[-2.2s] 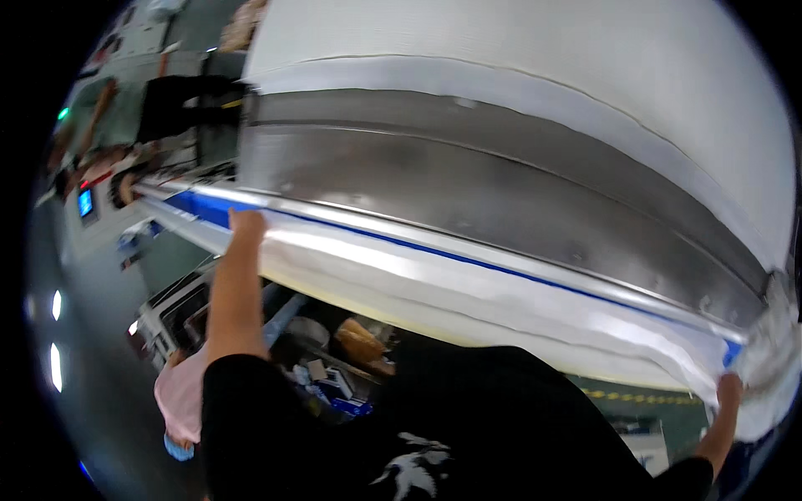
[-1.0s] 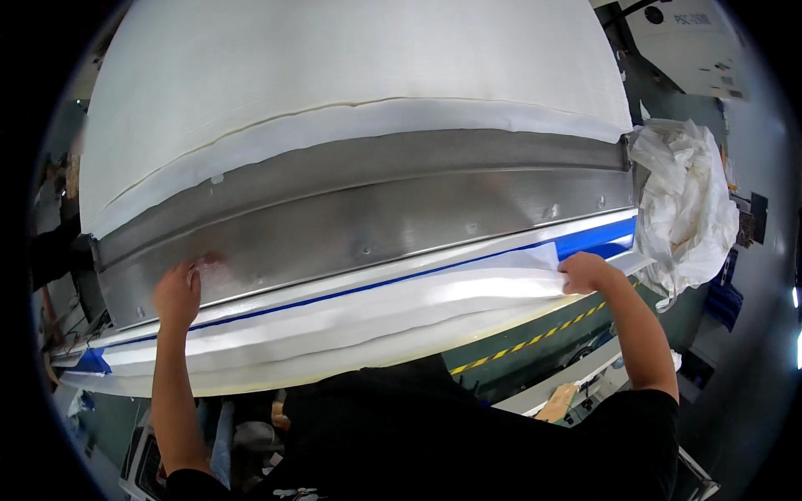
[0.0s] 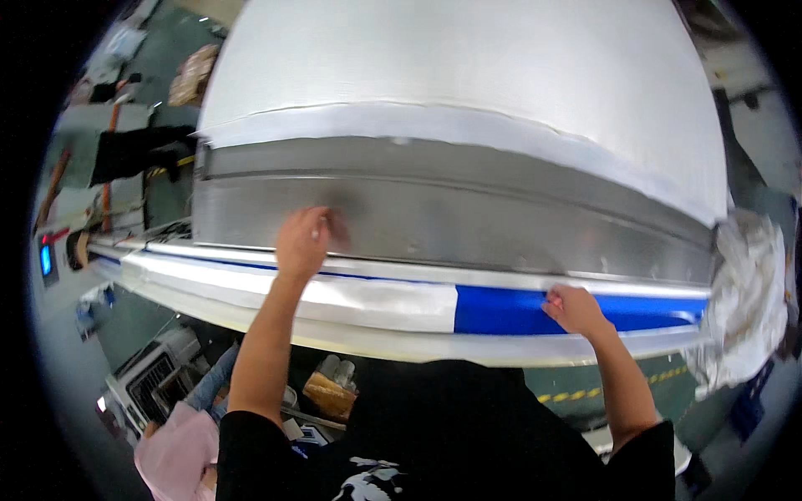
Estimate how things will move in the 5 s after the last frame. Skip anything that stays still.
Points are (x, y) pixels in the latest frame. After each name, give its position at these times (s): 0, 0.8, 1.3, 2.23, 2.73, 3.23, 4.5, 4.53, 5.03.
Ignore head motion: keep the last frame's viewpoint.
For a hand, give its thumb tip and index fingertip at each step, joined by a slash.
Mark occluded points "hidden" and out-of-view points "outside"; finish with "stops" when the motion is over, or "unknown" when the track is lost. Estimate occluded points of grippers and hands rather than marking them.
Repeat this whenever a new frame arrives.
long white tissue stack: hidden (241, 128) (241, 128) (309, 108) (486, 136) (547, 171) (469, 323) (468, 324) (439, 315)
left hand: (321, 224)/(323, 208) (295, 172)/(282, 155) (281, 168)/(268, 150) (237, 157)/(233, 139) (217, 153)/(227, 136) (206, 141)/(208, 145) (200, 295)/(203, 293) (203, 297)/(204, 296) (193, 268)/(191, 267)
right hand: (548, 309)/(555, 304) (248, 107)/(255, 103) (245, 98)/(252, 95) (260, 120)/(273, 117) (618, 153)/(619, 167) (705, 226)/(705, 228) (700, 336)/(698, 331) (697, 338)/(696, 335) (688, 343)/(689, 341)

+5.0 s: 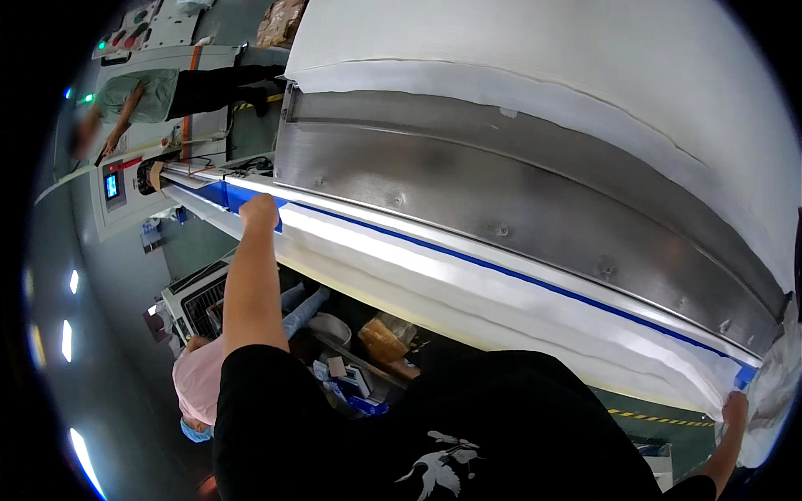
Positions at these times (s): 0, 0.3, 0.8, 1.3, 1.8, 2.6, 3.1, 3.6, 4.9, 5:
long white tissue stack: (508, 301) (536, 311) (506, 296) (413, 261) (413, 261) (413, 261) (413, 261) (413, 261) hidden hidden
long white tissue stack: hidden hidden hidden hidden hidden (423, 80) (394, 70) (393, 81) (659, 174) (657, 167)
left hand: (268, 209)/(266, 207) (292, 193)/(290, 181) (329, 194)/(327, 180) (358, 184)/(356, 164) (368, 125)/(351, 107) (374, 127)/(358, 106) (320, 81)/(307, 62) (323, 99)/(313, 86) (281, 99)/(282, 102) (261, 104)/(264, 98)
right hand: (726, 402)/(728, 401) (707, 398)/(714, 380) (681, 356)/(690, 338) (658, 348)/(665, 344) (551, 196)/(562, 194) (332, 50)/(341, 47) (333, 46)/(341, 42) (328, 53)/(336, 50) (783, 288)/(783, 281) (779, 284)/(779, 277)

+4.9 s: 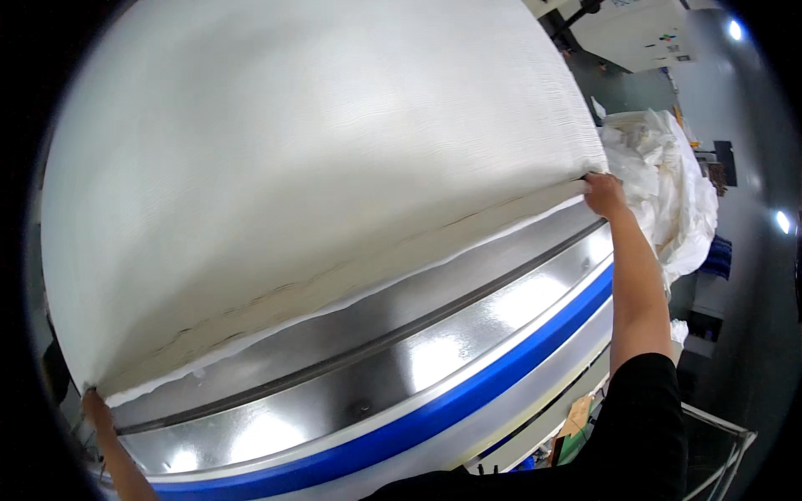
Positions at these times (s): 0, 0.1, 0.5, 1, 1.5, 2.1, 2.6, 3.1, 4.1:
long white tissue stack: (351, 278) (341, 279) (271, 405) (358, 469) (337, 466) (369, 425) (342, 478) outside outside
left hand: (90, 388)/(93, 388) (84, 405)/(82, 396) unknown
right hand: (589, 189)/(585, 181) (581, 188)/(577, 180) (639, 191)/(631, 178) (634, 294)/(626, 285) (624, 294)/(624, 294) (591, 331)/(584, 311) (542, 383)/(524, 363) (459, 401)/(453, 383) (403, 413)/(400, 399)

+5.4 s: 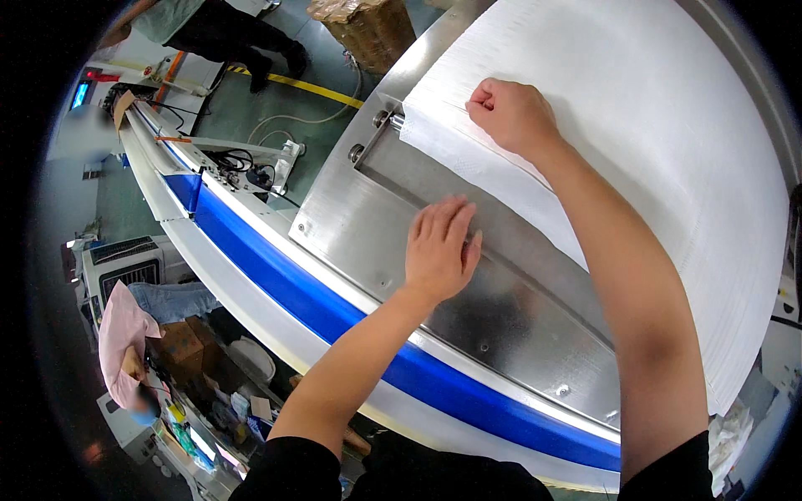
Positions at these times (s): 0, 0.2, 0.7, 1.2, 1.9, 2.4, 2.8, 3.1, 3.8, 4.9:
long white tissue stack: (566, 228) (566, 228) (556, 217) (616, 278) (649, 335) (649, 344) (660, 361) (576, 411) (500, 420) (464, 385)
left hand: (475, 238)/(471, 208) (441, 159)/(436, 119) (433, 140)/(436, 112) (390, 164)/(398, 136) (327, 103)/(335, 99) (336, 98)/(337, 102) (322, 94)/(334, 88) (261, 233)/(281, 223) (268, 274)/(262, 270) (395, 291)/(394, 271)
right hand: (476, 107)/(480, 108) (479, 106)/(482, 105) (478, 103)/(483, 103) (575, 231)/(579, 235) (718, 384)/(708, 393) (707, 414)/(710, 408) (721, 438)/(724, 430) (688, 472)/(692, 462) (655, 482)/(654, 482) (615, 462)/(620, 453)

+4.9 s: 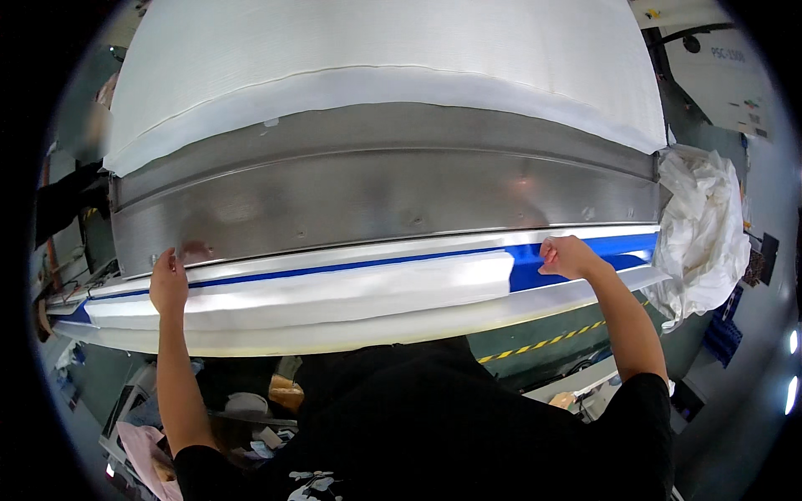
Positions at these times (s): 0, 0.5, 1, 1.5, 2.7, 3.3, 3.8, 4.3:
long white tissue stack: hidden hidden (217, 118) (217, 118) (192, 122) (385, 111) (411, 130) (403, 121)
left hand: (175, 261)/(171, 250) (171, 198)/(160, 186) (177, 190)/(165, 177) (172, 191)/(160, 177) (134, 178)/(126, 166) (118, 180)/(121, 172) (96, 197)/(98, 196) (84, 204)/(89, 191)
right hand: (545, 272)/(547, 258) (418, 199)/(425, 191) (139, 125)/(146, 119) (134, 123)/(140, 117) (191, 114)/(209, 110) (592, 98)/(591, 117) (631, 143)/(630, 138) (691, 171)/(685, 159)

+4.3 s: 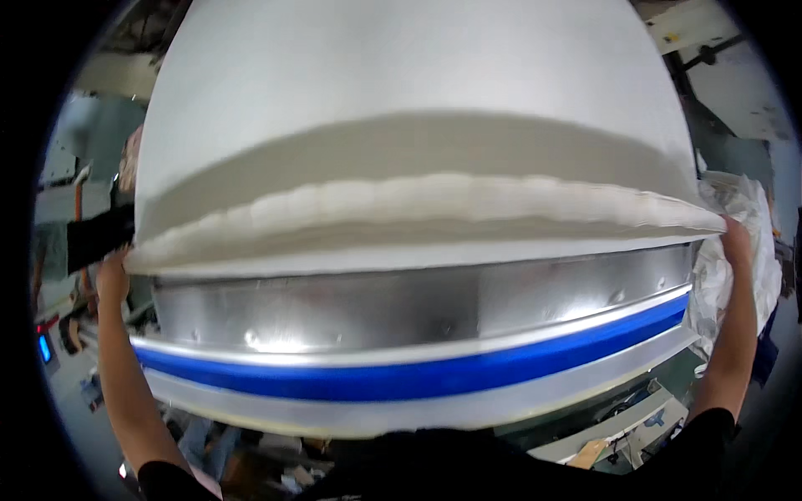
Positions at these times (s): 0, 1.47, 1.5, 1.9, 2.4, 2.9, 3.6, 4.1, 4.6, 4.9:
long white tissue stack: (432, 219) (411, 368) (409, 365) (365, 366) (365, 366) (365, 366) (365, 366) (365, 366) (365, 366) hidden
left hand: (120, 263)/(124, 250) (218, 331)/(214, 320) (225, 330)/(221, 320) (238, 348)/(233, 340) (340, 375)/(338, 364) (400, 386)/(401, 374) (415, 389)/(413, 379) (369, 378)/(370, 366) (212, 271)/(200, 260) (213, 266)/(201, 254)
right hand: (727, 231)/(722, 217) (639, 354)/(636, 335) (637, 357)/(633, 336) (604, 339)/(606, 324) (538, 355)/(538, 349) (449, 374)/(450, 368) (425, 381)/(431, 373) (388, 374)/(395, 365) (247, 255)/(255, 248) (170, 200)/(178, 194)

